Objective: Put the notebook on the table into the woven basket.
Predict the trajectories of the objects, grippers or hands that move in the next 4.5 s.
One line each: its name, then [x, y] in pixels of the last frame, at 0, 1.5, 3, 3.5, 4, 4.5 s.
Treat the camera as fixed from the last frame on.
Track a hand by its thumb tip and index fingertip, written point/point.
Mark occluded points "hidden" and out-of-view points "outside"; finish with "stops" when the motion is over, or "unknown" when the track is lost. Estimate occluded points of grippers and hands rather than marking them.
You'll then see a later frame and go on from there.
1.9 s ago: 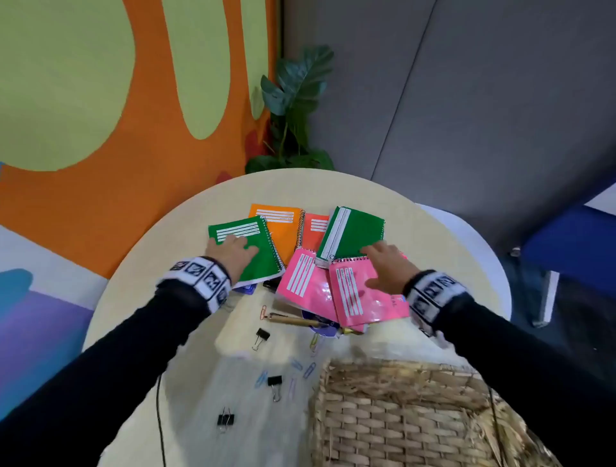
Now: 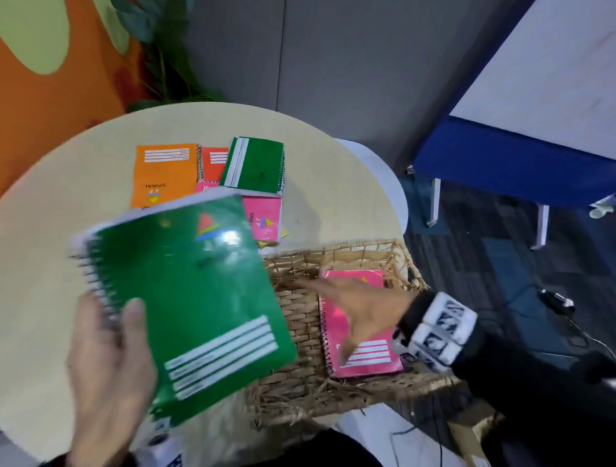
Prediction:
green spiral notebook: [188, 303] [355, 279] [355, 279] hidden hidden hidden
green spiral notebook: [254, 166] [254, 166] [375, 318] [352, 272] stops
pink spiral notebook: [252, 214] [244, 216] [190, 219] [289, 301] [378, 338] [350, 297]
left hand: [145, 299]/[149, 300] [228, 218]/[217, 167] [168, 245]/[174, 244] [255, 331]/[255, 281] [246, 325]/[254, 311] [134, 199]/[137, 185]
right hand: [337, 360]/[302, 283] [302, 178]/[316, 184] [379, 363]/[367, 330] [355, 284]/[323, 298] [406, 328]/[398, 323] [362, 297]/[365, 277]

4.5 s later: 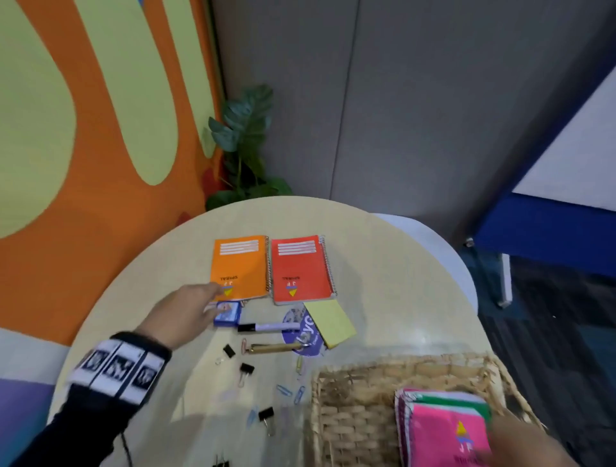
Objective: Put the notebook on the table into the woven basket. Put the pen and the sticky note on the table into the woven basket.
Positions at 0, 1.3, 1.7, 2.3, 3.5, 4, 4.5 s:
pink spiral notebook: [447, 441] outside stops
red spiral notebook: [300, 269] [367, 247] [499, 453] [451, 390] stops
orange spiral notebook: [240, 268] [235, 259] [252, 300] [310, 440] outside [468, 457] [468, 457]
gold pen: [274, 348] [274, 348] [274, 348] [274, 348] [274, 348] [285, 347] [282, 365]
left hand: [219, 307]/[222, 291] [253, 267]/[259, 268] unknown
right hand: [461, 441]/[457, 406] [395, 246]/[401, 243] [543, 427]/[494, 422] [429, 433]/[403, 416] outside [343, 310]/[352, 306] [289, 341]/[283, 324]

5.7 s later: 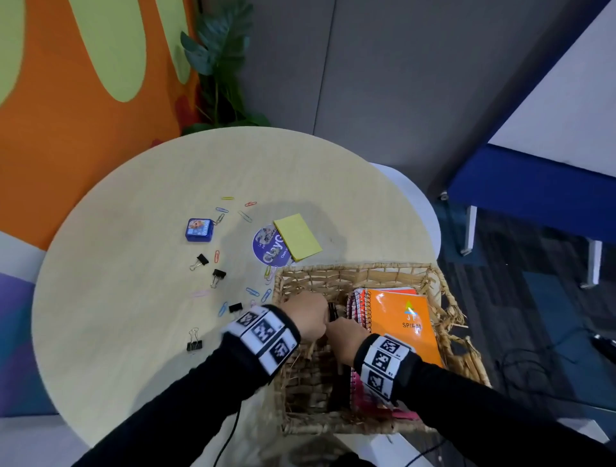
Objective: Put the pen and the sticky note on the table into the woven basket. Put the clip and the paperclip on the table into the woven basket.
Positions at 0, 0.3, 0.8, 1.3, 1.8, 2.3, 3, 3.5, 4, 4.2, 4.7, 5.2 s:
white marker with black cap: [333, 313] [335, 345] stops
yellow sticky note pad: [297, 237] [297, 237] [297, 237] [297, 235] [293, 236] [302, 198] [311, 292] [338, 285] [324, 284] stops
small blue box with picture: [199, 229] [199, 229] [199, 229] [209, 224] [204, 218] [258, 273] [303, 327] [305, 323] stops
black binder clip: [202, 260] [202, 260] [202, 260] [202, 260] [202, 260] [202, 260] [202, 260] [202, 260] [202, 260] [202, 260] [169, 260] [198, 259]
black binder clip: [218, 275] [218, 275] [218, 275] [218, 275] [218, 275] [218, 275] [218, 275] [218, 275] [218, 275] [218, 275] [197, 263] [241, 264]
left hand: [319, 320]/[320, 329] [330, 331]/[327, 337] [323, 256]/[318, 266] [219, 232]/[203, 214] [213, 222]/[198, 210] [274, 275]/[265, 253] [308, 348]/[312, 302] [316, 308]/[312, 294] [321, 303]/[304, 298] [310, 275]/[308, 281] [167, 266]/[171, 260] [198, 264]/[197, 256]
right hand: [343, 341]/[327, 328] [366, 322]/[352, 299] [368, 284]/[365, 276] [292, 221]/[311, 213] [306, 239]/[308, 232] [309, 188]/[302, 194] [334, 284]/[322, 285] [346, 278]/[338, 261] [346, 280]/[339, 275] [332, 262]/[329, 259] [207, 266]/[206, 263] [204, 261]/[208, 262]

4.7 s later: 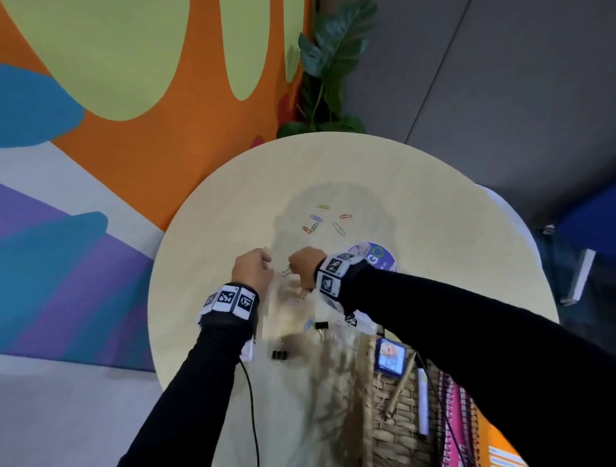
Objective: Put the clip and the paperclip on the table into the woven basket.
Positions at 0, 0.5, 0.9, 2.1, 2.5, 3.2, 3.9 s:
black binder clip: [266, 262] [288, 263] [295, 264] hidden hidden hidden hidden
black binder clip: [291, 271] [339, 285] [389, 300] hidden hidden hidden hidden
black binder clip: [279, 354] [279, 354] [279, 354] [279, 354] [279, 354] [285, 354] [278, 368]
left hand: [266, 270]/[269, 264] [291, 271]/[290, 262] [301, 268]/[295, 266] unknown
right hand: [303, 278]/[301, 274] [300, 272]/[302, 273] [392, 318]/[393, 310] [435, 374]/[427, 359] [429, 356]/[426, 354] [311, 322]/[319, 308] [307, 318]/[310, 312]

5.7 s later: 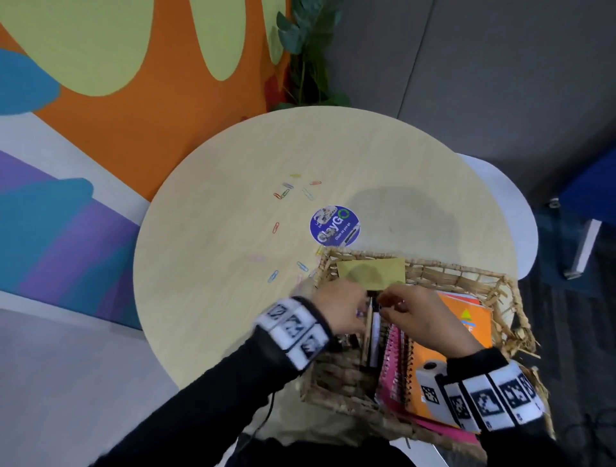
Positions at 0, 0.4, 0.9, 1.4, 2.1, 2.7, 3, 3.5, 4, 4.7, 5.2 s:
pink paperclip: [258, 258] [257, 259] [266, 262] [237, 277] [273, 278] [298, 312] [312, 330] [332, 357] stops
light blue paperclip: [273, 276] [273, 276] [273, 277] hidden hidden hidden hidden [348, 360] stops
lilac paperclip: hidden hidden hidden hidden [298, 284] [298, 284] [298, 284] hidden hidden [252, 286] [268, 295]
red paperclip: [275, 227] [275, 227] [275, 227] [275, 227] [275, 227] [275, 227] [275, 227] [275, 227] [275, 227] [270, 224] [276, 207]
left hand: [352, 313]/[344, 314] [251, 258]/[250, 256] [259, 257]/[256, 258] [231, 274]/[233, 274] [264, 280]/[266, 280] [335, 361]/[339, 369] [335, 366]/[331, 359] [296, 275]/[290, 286] [297, 276]/[295, 279] [256, 284]/[261, 282] [276, 296]/[278, 293]
right hand: [379, 306]/[376, 303] [280, 252]/[271, 251] [268, 276]/[268, 278] [276, 270]/[277, 271] [345, 330]/[339, 337] [365, 318]/[361, 316] [389, 322]/[384, 321] [381, 254]/[375, 251] [313, 197]/[310, 202] [281, 223]/[280, 227] [290, 203]/[282, 211]

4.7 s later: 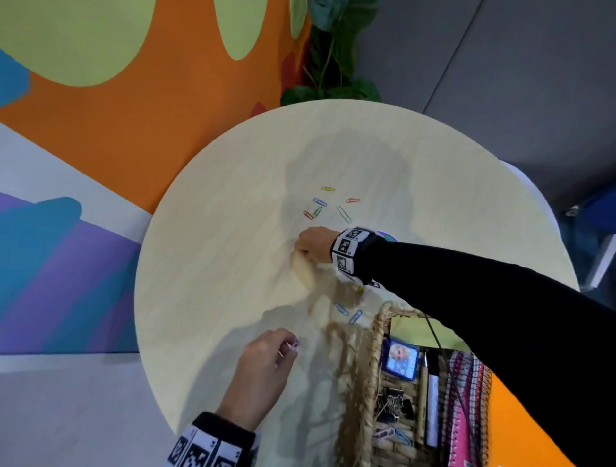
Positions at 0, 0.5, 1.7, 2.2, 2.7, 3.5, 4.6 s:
lilac paperclip: [290, 347] [314, 366] hidden hidden hidden hidden hidden
red paperclip: [299, 250] [322, 249] hidden hidden hidden hidden hidden
green paperclip: [317, 212] [317, 212] [317, 212] [317, 212] [311, 213] [427, 377] hidden
left hand: [296, 346]/[301, 344] [325, 369]/[328, 366] [407, 455]/[401, 453] [295, 227]/[299, 223] [303, 212]/[305, 207] [304, 217]/[306, 216] outside/[386, 460]
right hand: [313, 252]/[310, 255] [341, 247]/[329, 253] [445, 400]/[440, 404] [363, 211]/[358, 213] [317, 210]/[320, 207] [433, 387]/[436, 389] [502, 425]/[490, 420]

